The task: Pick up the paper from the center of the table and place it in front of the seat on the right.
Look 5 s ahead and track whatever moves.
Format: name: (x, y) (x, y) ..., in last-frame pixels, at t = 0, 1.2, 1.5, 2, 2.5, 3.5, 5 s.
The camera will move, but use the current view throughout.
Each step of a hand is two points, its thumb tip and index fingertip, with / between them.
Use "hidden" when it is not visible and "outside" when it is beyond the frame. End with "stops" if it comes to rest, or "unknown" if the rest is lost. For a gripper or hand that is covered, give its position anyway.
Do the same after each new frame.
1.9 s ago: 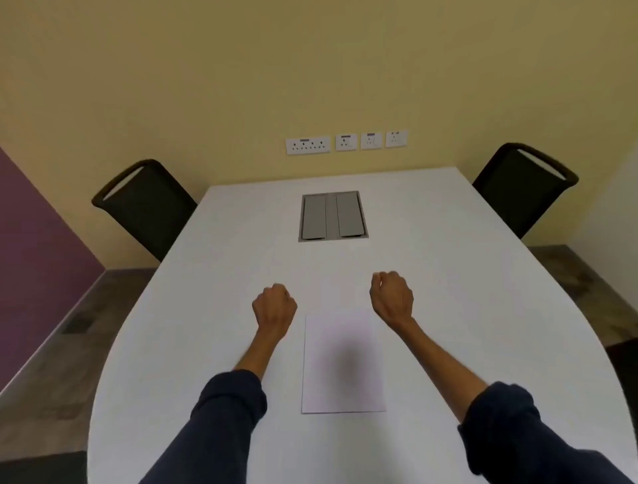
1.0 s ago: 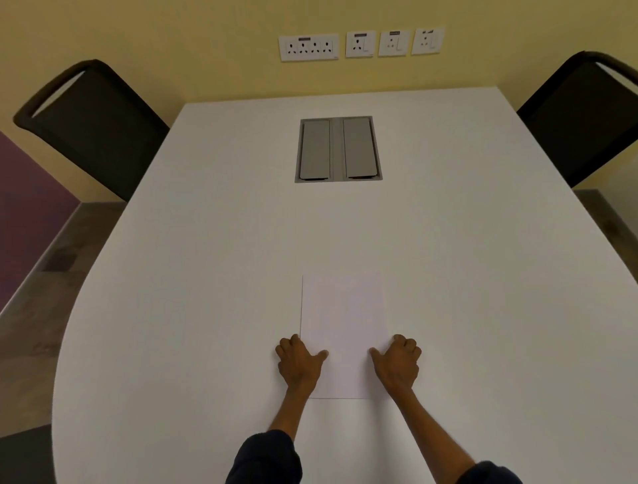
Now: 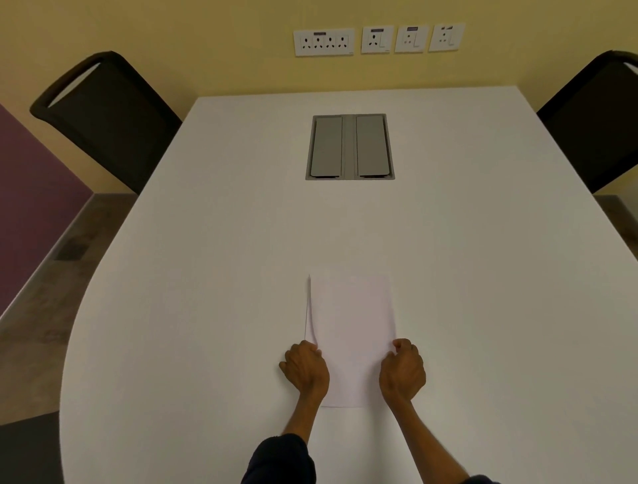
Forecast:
white paper sheet: (353, 338) (371, 316) (420, 320) outside outside outside (540, 386)
left hand: (316, 349)/(311, 348) (312, 342)/(313, 348) (349, 362)/(346, 358) outside outside outside (635, 449)/outside
right hand: (394, 357)/(395, 346) (437, 348)/(431, 345) (520, 386)/(509, 377) outside outside outside (632, 351)/(636, 355)

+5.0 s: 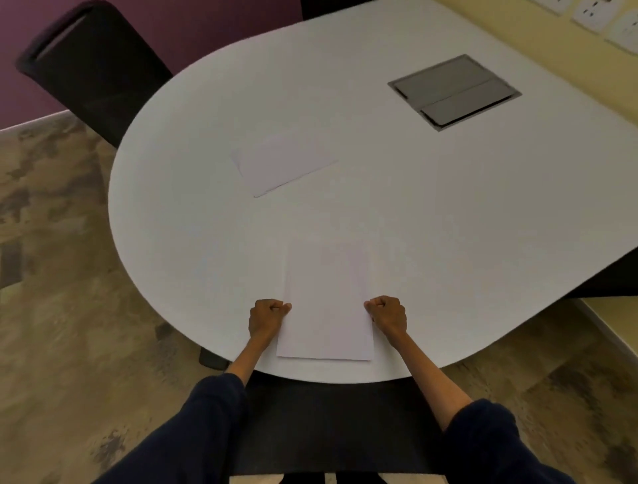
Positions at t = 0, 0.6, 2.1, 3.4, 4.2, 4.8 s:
left hand: (289, 307)/(278, 317) (291, 307)/(276, 302) (208, 269)/(169, 247) outside outside (50, 74)/(61, 63)
right hand: (368, 305)/(368, 311) (365, 308)/(374, 306) (261, 248)/(278, 212) outside outside (83, 84)/(112, 83)

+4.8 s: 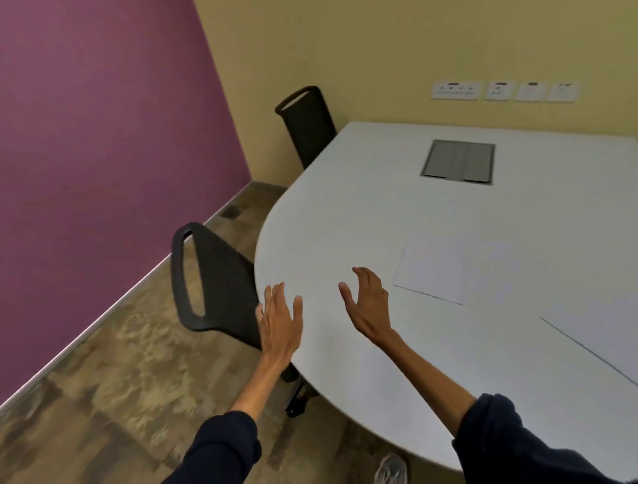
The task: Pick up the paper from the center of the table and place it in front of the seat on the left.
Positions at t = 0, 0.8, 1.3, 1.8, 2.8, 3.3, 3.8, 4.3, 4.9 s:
white paper sheet: (434, 266) (434, 266) (434, 266) (433, 264) (454, 240) (548, 230) outside outside outside
left hand: (296, 298)/(280, 284) (392, 249)/(392, 250) (411, 265)/(394, 258) (411, 271)/(399, 262) (420, 240)/(415, 250) (491, 228)/(479, 234) outside outside outside
right hand: (344, 285)/(355, 271) (450, 265)/(464, 261) (447, 275)/(471, 280) (441, 279)/(465, 280) (481, 263)/(480, 265) (579, 269)/(577, 269) outside outside outside

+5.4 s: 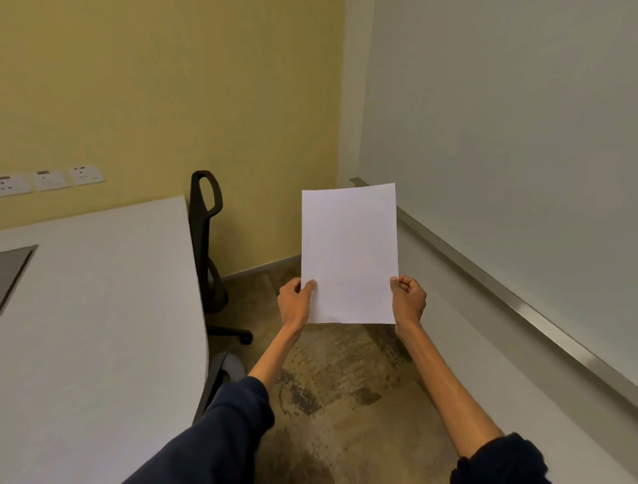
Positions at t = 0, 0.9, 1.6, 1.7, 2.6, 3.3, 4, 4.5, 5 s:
white paper sheet: (350, 254) (272, 164) (200, 151) (189, 154) (141, 204) (136, 218) stops
left hand: (312, 281)/(313, 294) (252, 189)/(255, 194) (190, 184)/(194, 187) (182, 189)/(187, 191) (151, 240)/(157, 240) (155, 252)/(152, 260) (162, 251)/(139, 258) (162, 251)/(139, 257) (141, 241)/(123, 253)
right hand: (394, 280)/(393, 280) (299, 183)/(299, 183) (216, 164)/(217, 164) (205, 167)/(205, 168) (155, 217)/(157, 219) (154, 231)/(155, 231) (164, 237)/(140, 237) (164, 238)/(141, 237) (142, 232)/(131, 234)

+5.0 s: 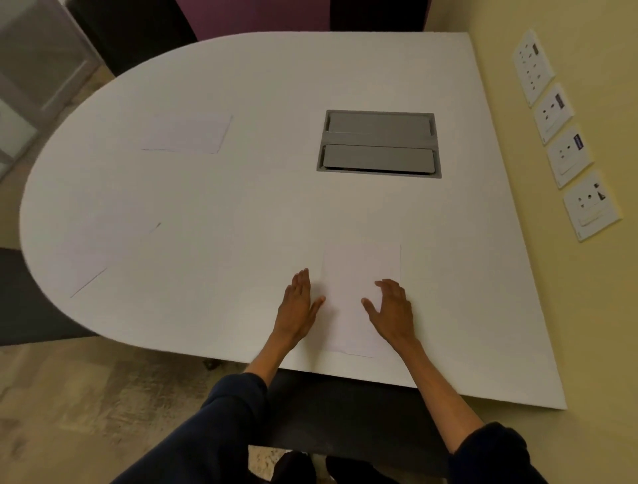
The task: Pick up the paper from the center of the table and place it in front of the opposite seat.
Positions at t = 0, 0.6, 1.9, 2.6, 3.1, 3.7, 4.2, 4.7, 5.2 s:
left hand: (322, 295)/(303, 269) (128, 311)/(92, 293) outside outside outside outside (41, 44)/(53, 47) (105, 76)/(111, 76) (145, 105)/(163, 100)
right hand: (366, 299)/(379, 282) (181, 270)/(192, 243) outside outside outside outside (47, 61)/(67, 68) (104, 109)/(115, 117) (138, 132)/(143, 149)

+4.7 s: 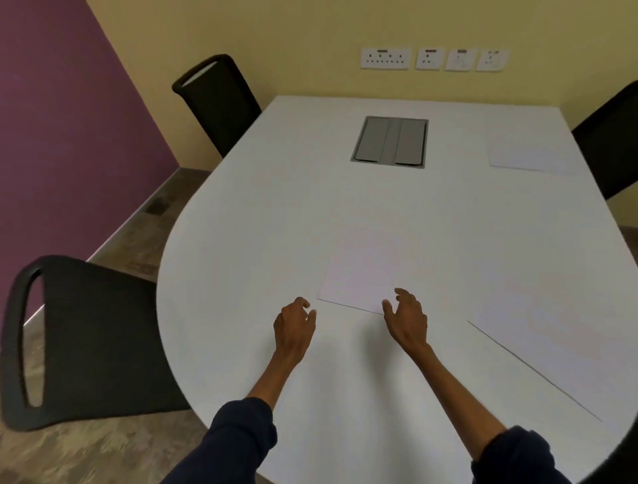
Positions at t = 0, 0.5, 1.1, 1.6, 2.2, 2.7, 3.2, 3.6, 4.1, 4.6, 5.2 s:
white paper sheet: (359, 269) (359, 269) (359, 269) (362, 264) (363, 263) (369, 264) (356, 262) (345, 251) (358, 255) (316, 253) (142, 291)
left hand: (312, 311)/(307, 308) (334, 293)/(314, 283) (344, 295)/(324, 281) (346, 297)/(322, 278) (329, 280)/(327, 286) (332, 277)/(332, 281) (337, 267)/(338, 267) (334, 254)/(341, 252) (324, 270)/(322, 275) (283, 292)/(280, 301) (97, 365)/(101, 373)
right hand: (387, 302)/(396, 292) (377, 303)/(399, 302) (373, 307)/(395, 303) (389, 296)/(389, 302) (394, 294)/(392, 300) (392, 295)/(399, 299) (387, 280)/(398, 292) (371, 278)/(362, 292) (382, 292)/(382, 285) (350, 283)/(352, 278) (186, 322)/(192, 315)

